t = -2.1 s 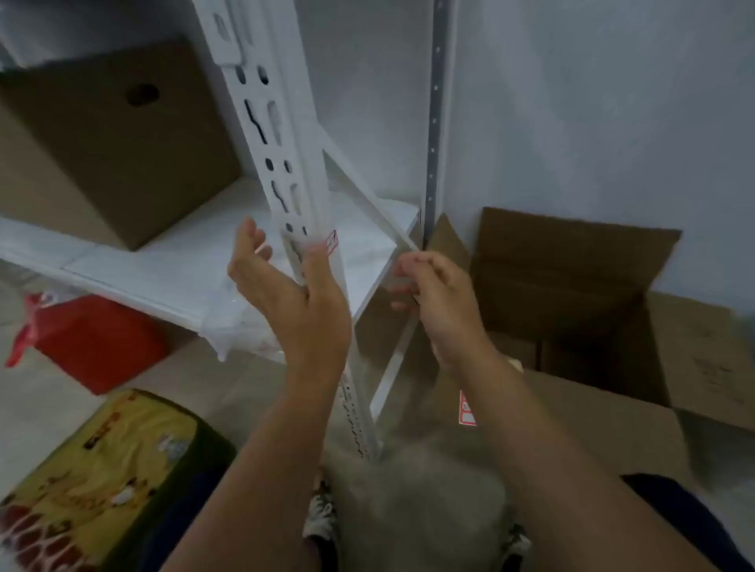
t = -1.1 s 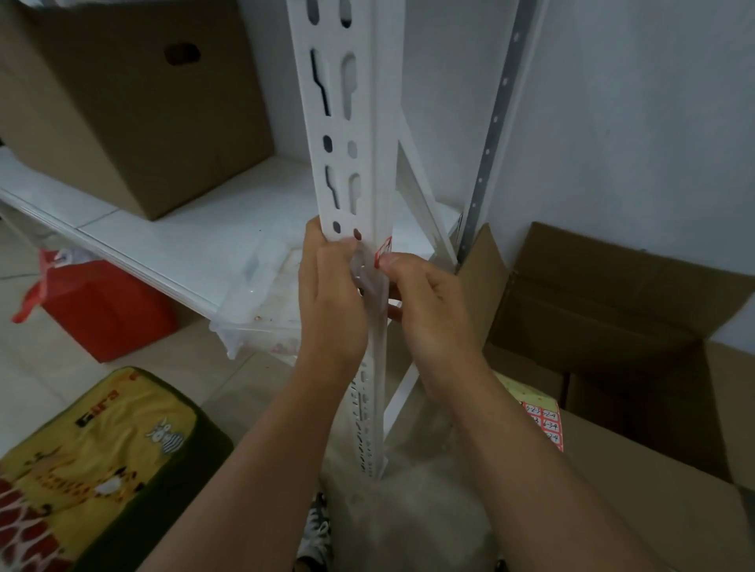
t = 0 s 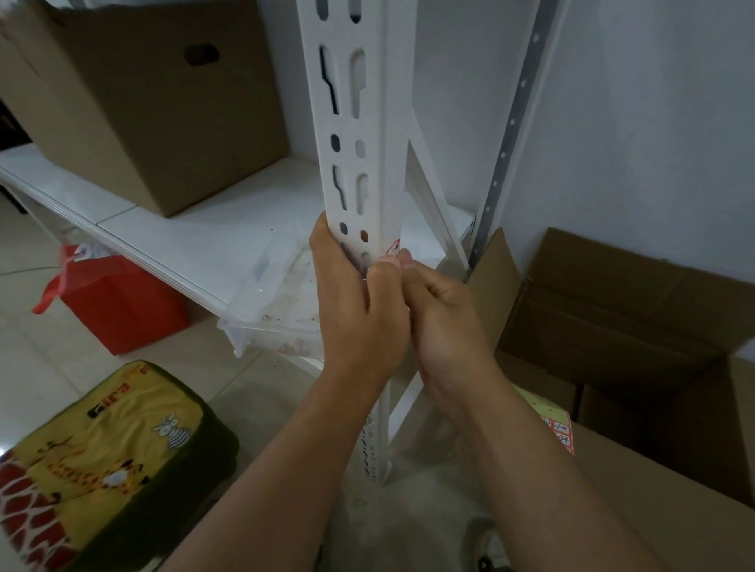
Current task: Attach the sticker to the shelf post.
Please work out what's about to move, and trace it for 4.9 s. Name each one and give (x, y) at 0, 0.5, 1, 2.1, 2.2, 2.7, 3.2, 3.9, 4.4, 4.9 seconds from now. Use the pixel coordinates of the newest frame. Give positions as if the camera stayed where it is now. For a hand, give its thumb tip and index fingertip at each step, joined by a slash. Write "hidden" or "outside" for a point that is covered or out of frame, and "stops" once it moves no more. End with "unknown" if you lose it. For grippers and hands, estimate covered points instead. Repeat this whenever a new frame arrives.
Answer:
left hand: (386, 253)/(357, 205) (393, 257)/(357, 204) (382, 257)/(359, 216) (380, 267)/(357, 269) (396, 267)/(379, 270) (394, 257)/(394, 269) (313, 237)/(313, 247) (361, 266)/(385, 268) (342, 257)/(350, 290) (260, 247)/(289, 274)
right hand: (397, 252)/(360, 263) (395, 266)/(369, 252) (398, 266)/(372, 263) (395, 266)/(370, 254) (395, 267)/(373, 254) (399, 268)/(371, 253) (391, 273)/(369, 259) (405, 272)/(395, 249) (394, 279)/(386, 260) (401, 279)/(392, 259)

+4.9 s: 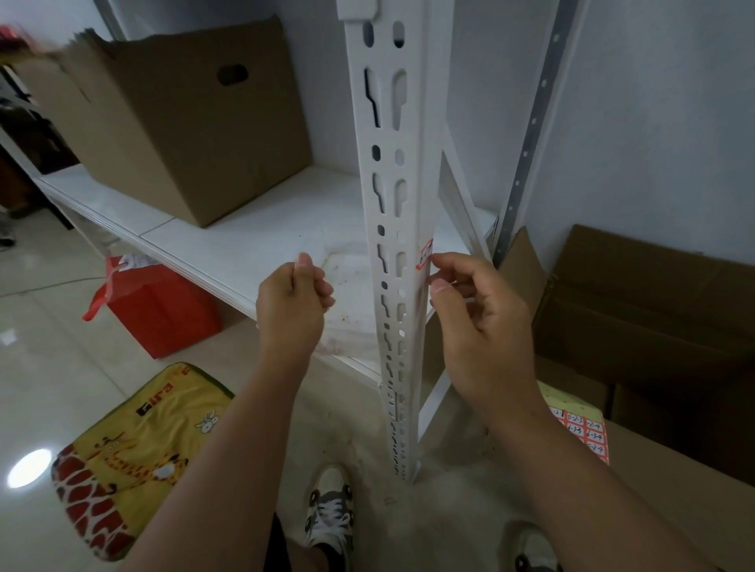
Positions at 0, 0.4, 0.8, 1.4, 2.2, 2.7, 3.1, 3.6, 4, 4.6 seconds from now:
left hand: (299, 251)/(325, 276) (324, 276)/(326, 305) (324, 284)/(323, 307) (336, 237)/(340, 206) (413, 270)/(388, 205) (391, 258)/(388, 206) (392, 260)/(381, 206) (392, 262)/(384, 208) (391, 261)/(385, 211) (388, 259)/(386, 215)
right hand: (435, 276)/(427, 257) (434, 278)/(428, 260) (432, 281)/(425, 261) (429, 273)/(420, 256) (428, 268)/(414, 258) (417, 268)/(417, 280) (416, 268)/(420, 285) (407, 272)/(420, 288) (407, 275)/(420, 290) (414, 263)/(422, 279)

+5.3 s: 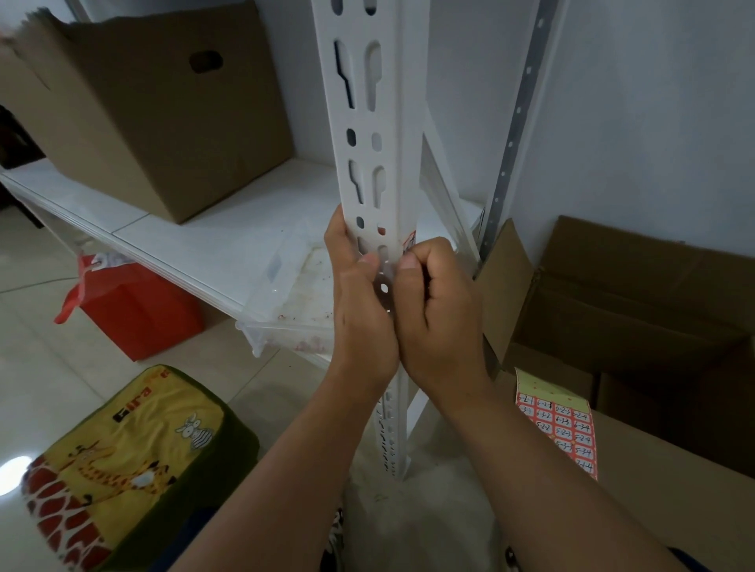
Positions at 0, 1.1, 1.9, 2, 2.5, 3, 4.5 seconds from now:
left hand: (372, 254)/(365, 204) (379, 256)/(352, 202) (377, 252)/(392, 262) (348, 245)/(375, 264) (304, 257)/(308, 283) (322, 283)/(309, 280) (340, 201)/(424, 234)
right hand: (409, 251)/(399, 271) (413, 252)/(400, 280) (409, 254)/(402, 282) (413, 252)/(404, 288) (425, 254)/(407, 289) (405, 250)/(397, 251) (412, 240)/(401, 279)

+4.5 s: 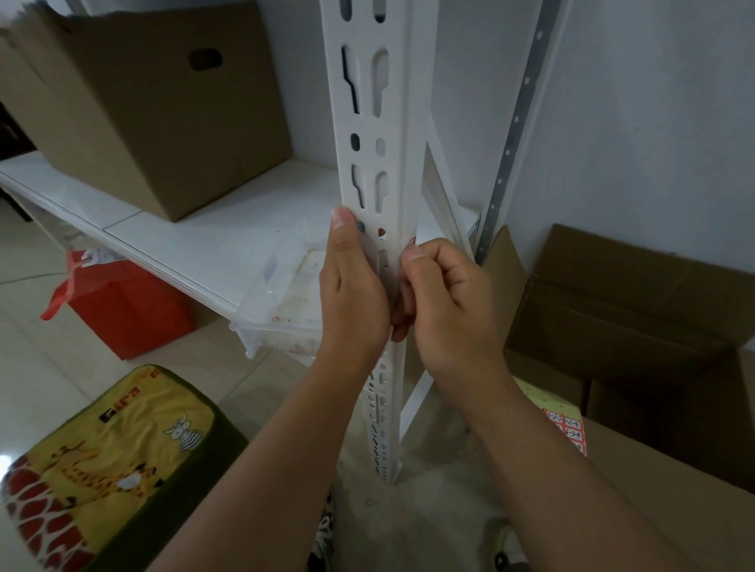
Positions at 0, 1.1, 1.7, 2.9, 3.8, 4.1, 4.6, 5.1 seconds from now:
left hand: (340, 204)/(424, 239) (343, 216)/(401, 231) (344, 214)/(395, 229) (351, 219)/(389, 241) (345, 218)/(395, 241) (340, 219)/(392, 244) (336, 221)/(390, 239) (337, 222)/(386, 248)
right hand: (411, 245)/(400, 284) (403, 255)/(403, 248) (399, 261)/(408, 254) (401, 263)/(411, 253) (399, 264)/(408, 261) (402, 264)/(409, 264) (401, 263)/(407, 262) (402, 266)/(398, 270)

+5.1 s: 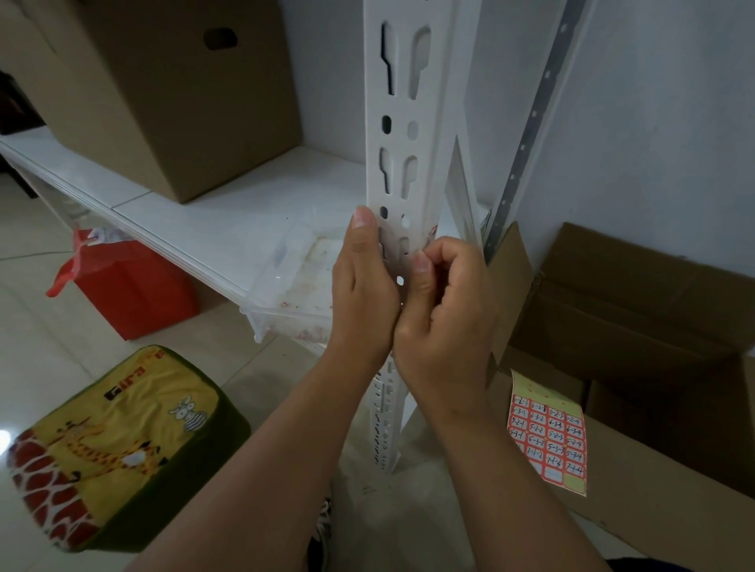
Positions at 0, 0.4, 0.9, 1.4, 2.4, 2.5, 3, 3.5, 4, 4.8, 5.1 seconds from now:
left hand: (360, 206)/(404, 236) (379, 235)/(362, 203) (449, 265)/(438, 245) (426, 254)/(426, 254) (325, 235)/(341, 270) (315, 223)/(327, 274) (329, 258)/(323, 266) (404, 214)/(406, 203) (425, 233)/(356, 172) stops
right hand: (422, 254)/(418, 258) (452, 262)/(439, 267) (489, 260)/(449, 268) (484, 265)/(430, 256) (469, 245)/(455, 289) (451, 256)/(455, 266) (439, 241)/(441, 224) (438, 233)/(436, 223) (457, 231)/(429, 233) (476, 240)/(428, 238) (484, 248)/(428, 240)

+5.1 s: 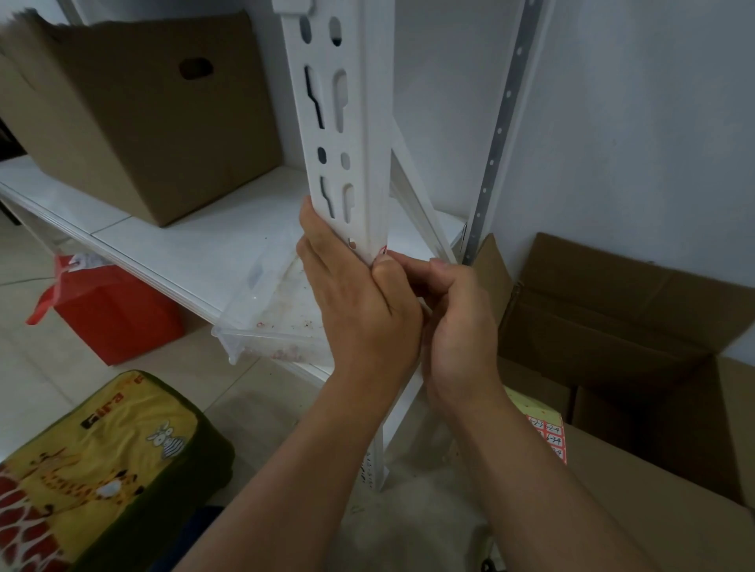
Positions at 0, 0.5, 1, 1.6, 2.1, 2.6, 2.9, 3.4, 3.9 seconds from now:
left hand: (376, 250)/(307, 193) (378, 253)/(320, 196) (377, 252)/(318, 196) (385, 259)/(306, 201) (359, 274)/(310, 201) (337, 272)/(310, 201) (346, 277)/(312, 217) (384, 283)/(385, 264) (378, 273)/(378, 276)
right hand: (431, 266)/(378, 260) (432, 268)/(382, 260) (428, 262)/(379, 261) (417, 263)/(393, 246) (372, 271)/(381, 259) (360, 271)/(373, 287) (389, 273)/(385, 282) (409, 295)/(381, 294) (410, 291)/(374, 288)

